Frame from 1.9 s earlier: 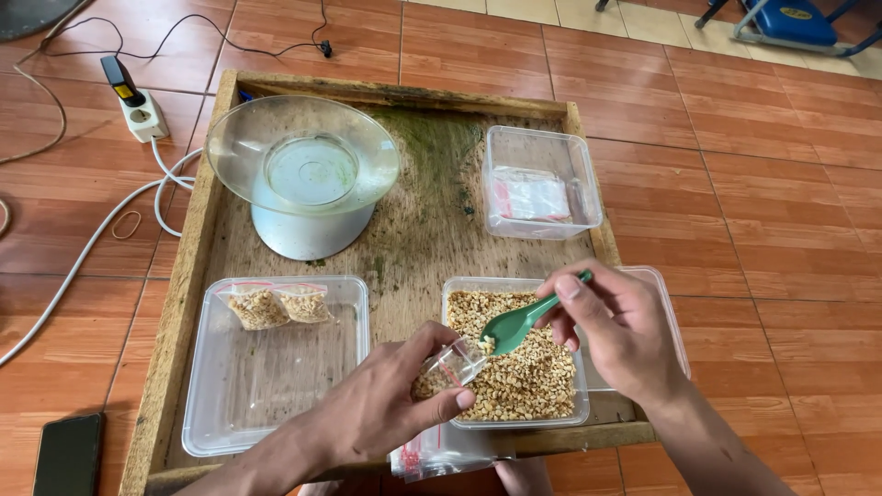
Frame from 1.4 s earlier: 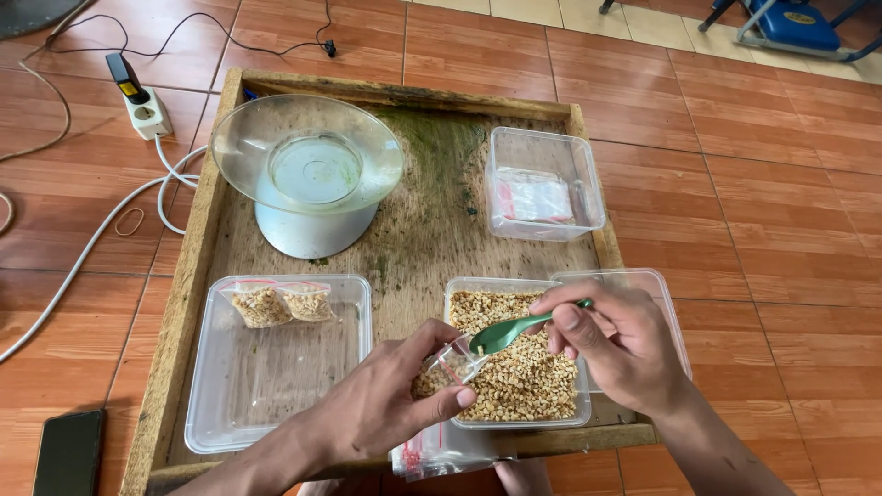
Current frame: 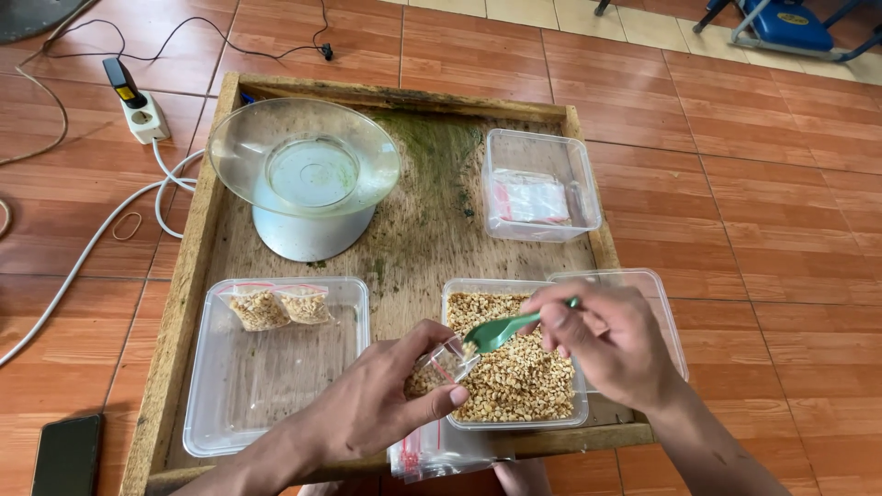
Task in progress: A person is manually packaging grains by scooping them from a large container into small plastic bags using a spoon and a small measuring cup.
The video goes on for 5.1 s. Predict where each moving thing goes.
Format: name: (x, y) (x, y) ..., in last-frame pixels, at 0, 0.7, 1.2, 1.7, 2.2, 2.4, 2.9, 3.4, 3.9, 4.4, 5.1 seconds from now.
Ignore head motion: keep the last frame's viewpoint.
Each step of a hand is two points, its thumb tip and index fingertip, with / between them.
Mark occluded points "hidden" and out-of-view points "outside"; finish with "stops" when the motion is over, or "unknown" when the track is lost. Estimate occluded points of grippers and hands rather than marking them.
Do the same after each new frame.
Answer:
green plastic spoon: (510, 325) (530, 308) (520, 320) (537, 309) (534, 306) (518, 315) (532, 313) (516, 318) (531, 306) (521, 322) (504, 339)
left hand: (467, 390)/(455, 350) (462, 391)/(457, 349) (463, 390)/(460, 350) (468, 393)/(454, 347) (465, 394)/(456, 345) (462, 394)/(452, 349) (460, 391)/(453, 348) (466, 392)/(454, 350) (458, 398)/(459, 357) (452, 390)/(447, 332) (464, 398)/(452, 346)
right hand: (552, 321)/(527, 319) (544, 297)/(534, 298) (534, 297)/(529, 315) (572, 279)/(552, 289) (575, 302)/(554, 289) (533, 303)/(527, 310) (550, 282)/(542, 298) (559, 305)/(536, 303) (552, 293)/(539, 296) (534, 299)/(526, 310) (542, 334)/(521, 329)

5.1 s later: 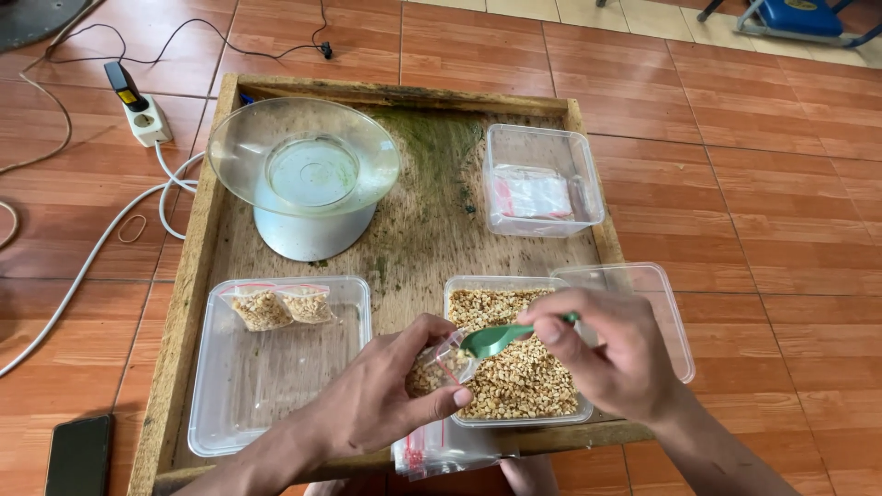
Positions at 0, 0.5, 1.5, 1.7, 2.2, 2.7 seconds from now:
green plastic spoon: (506, 335) (519, 317) (496, 339) (508, 341) (519, 317) (534, 308)
left hand: (467, 395)/(454, 343) (465, 395)/(455, 347) (469, 399)/(453, 350) (466, 399)/(457, 347) (446, 410)/(440, 341) (463, 405)/(451, 346)
right hand: (544, 329)/(523, 324) (529, 303)/(529, 308) (526, 336)/(509, 337) (558, 345)/(533, 340) (529, 298)/(523, 315) (560, 273)/(544, 286)

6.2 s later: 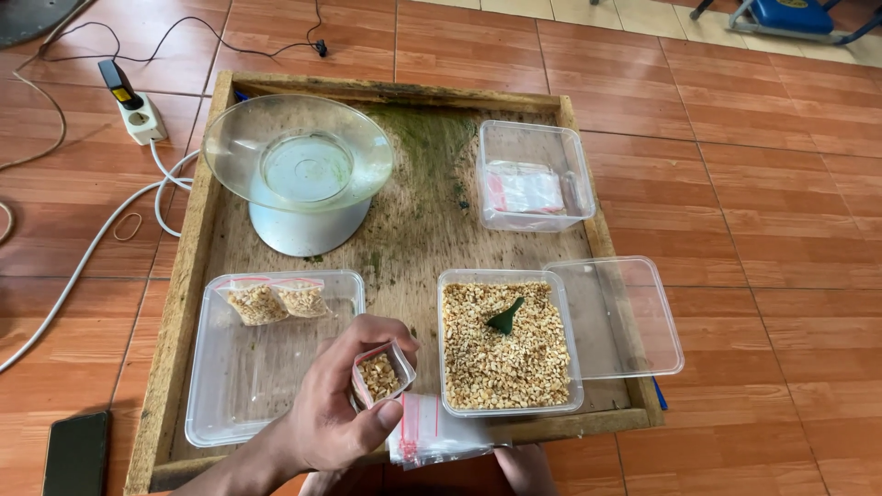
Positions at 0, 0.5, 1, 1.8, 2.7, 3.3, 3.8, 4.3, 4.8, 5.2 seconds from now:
green plastic spoon: (507, 316) (507, 316) (507, 316) (512, 312) (483, 331) (508, 314) (522, 300) (487, 326) (511, 298) (510, 314)
small clear zip bag of grains: (382, 376) (385, 378) (391, 373) (411, 349) (426, 368) (404, 377) (425, 376) (422, 370) (398, 384) (395, 375)
left hand: (394, 407)/(410, 347) (399, 408)/(412, 348) (403, 404)/(415, 342) (424, 366)/(421, 318) (446, 397)/(433, 344) (427, 406)/(425, 347) (445, 406)/(433, 349) (444, 402)/(432, 343) (429, 423)/(417, 355) (421, 404)/(410, 346)

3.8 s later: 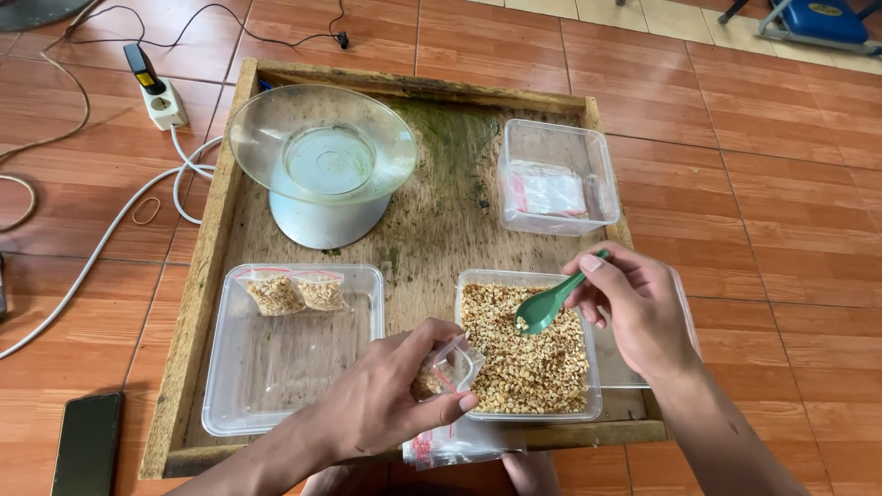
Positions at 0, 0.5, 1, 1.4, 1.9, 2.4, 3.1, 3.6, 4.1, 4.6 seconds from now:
green plastic spoon: (553, 299) (524, 324) (542, 296) (535, 313) (544, 307) (551, 290) (540, 309) (515, 334) (529, 316) (555, 299)
small clear zip bag of grains: (448, 371) (445, 364) (423, 377) (420, 368) (451, 367) (395, 349) (428, 365) (448, 364) stops
left hand: (468, 401)/(457, 344) (468, 398)/(456, 338) (453, 417)/(443, 349) (445, 398)/(434, 339) (470, 398)/(457, 343) (427, 384)/(427, 329) (454, 394)/(435, 326) (470, 393)/(452, 342) (460, 395)/(446, 342) (462, 396)/(446, 342)
right hand: (585, 268)/(566, 273) (578, 328)/(559, 312) (563, 287)/(549, 283) (551, 290)/(543, 304) (579, 282)/(559, 284) (589, 284)/(570, 277) (564, 275)/(550, 285) (573, 335)/(550, 324) (542, 296)/(535, 303) (578, 265)/(562, 274)

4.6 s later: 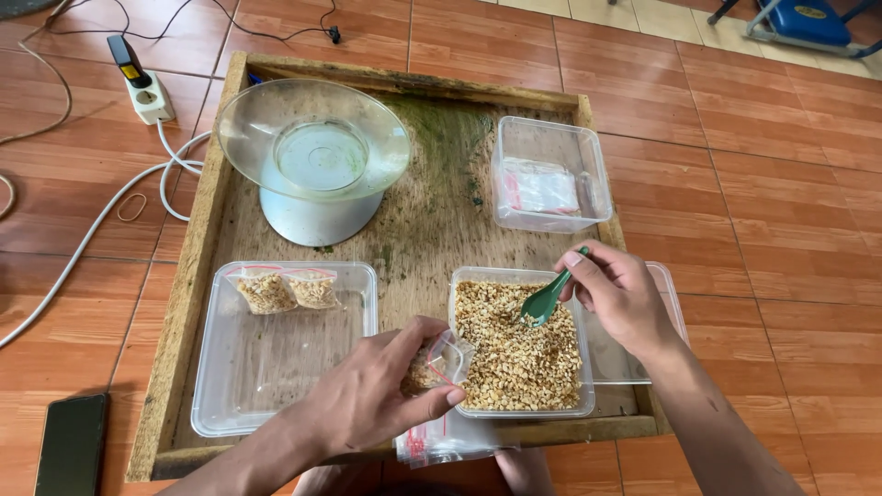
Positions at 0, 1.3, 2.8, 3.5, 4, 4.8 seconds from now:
green plastic spoon: (549, 295) (527, 307) (529, 311) (536, 315) (555, 307) (546, 306)
small clear zip bag of grains: (440, 364) (425, 361) (414, 356) (446, 376) (442, 381) (439, 373)
left hand: (456, 394)/(440, 339) (443, 397)/(429, 330) (429, 396)/(435, 328) (467, 412)/(450, 348) (463, 418)/(454, 349) (462, 405)/(448, 350)
right hand: (572, 262)/(556, 271) (542, 290)/(532, 298) (543, 292)/(535, 308) (578, 285)/(554, 290) (594, 307)/(577, 291) (572, 269)/(556, 280)

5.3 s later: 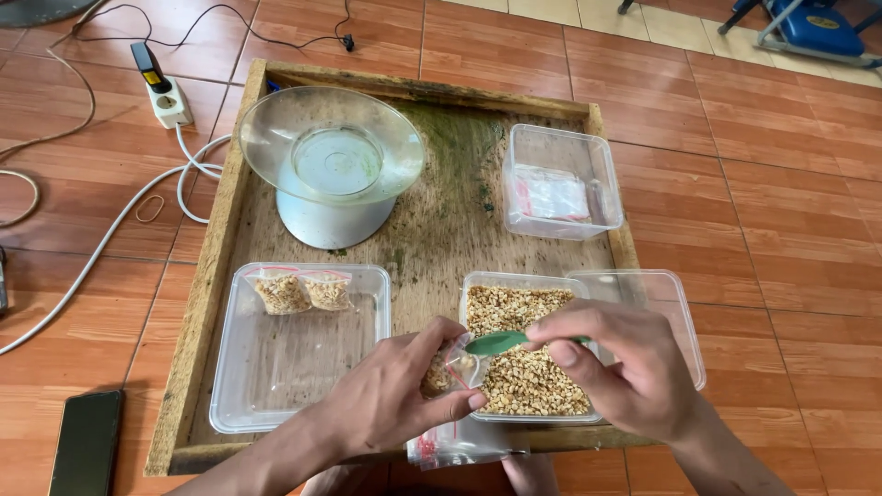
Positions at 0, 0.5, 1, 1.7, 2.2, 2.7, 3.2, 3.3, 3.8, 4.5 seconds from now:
green plastic spoon: (511, 340) (541, 318) (560, 308) (508, 360) (509, 368) (482, 375) (482, 384) (474, 390) (486, 396) (505, 375)
small clear zip bag of grains: (453, 366) (418, 367) (448, 367) (456, 370) (460, 372) (461, 374) (456, 394) (454, 400) (461, 407) (467, 375)
left hand: (481, 399)/(458, 345) (441, 402)/(435, 338) (465, 401)/(456, 337) (480, 403)/(464, 331) (481, 402)/(463, 335) (476, 402)/(465, 335) (476, 429)/(480, 374) (477, 435)/(479, 383) (485, 445)/(480, 386) (483, 406)/(463, 338)
right hand: (559, 350)/(539, 338) (555, 302)/(550, 311) (583, 273)/(567, 284) (528, 379)/(524, 355) (525, 377)/(529, 369) (494, 386)/(507, 382) (532, 367)/(509, 373) (513, 377)/(498, 384) (526, 396)/(511, 392) (536, 383)/(533, 369)

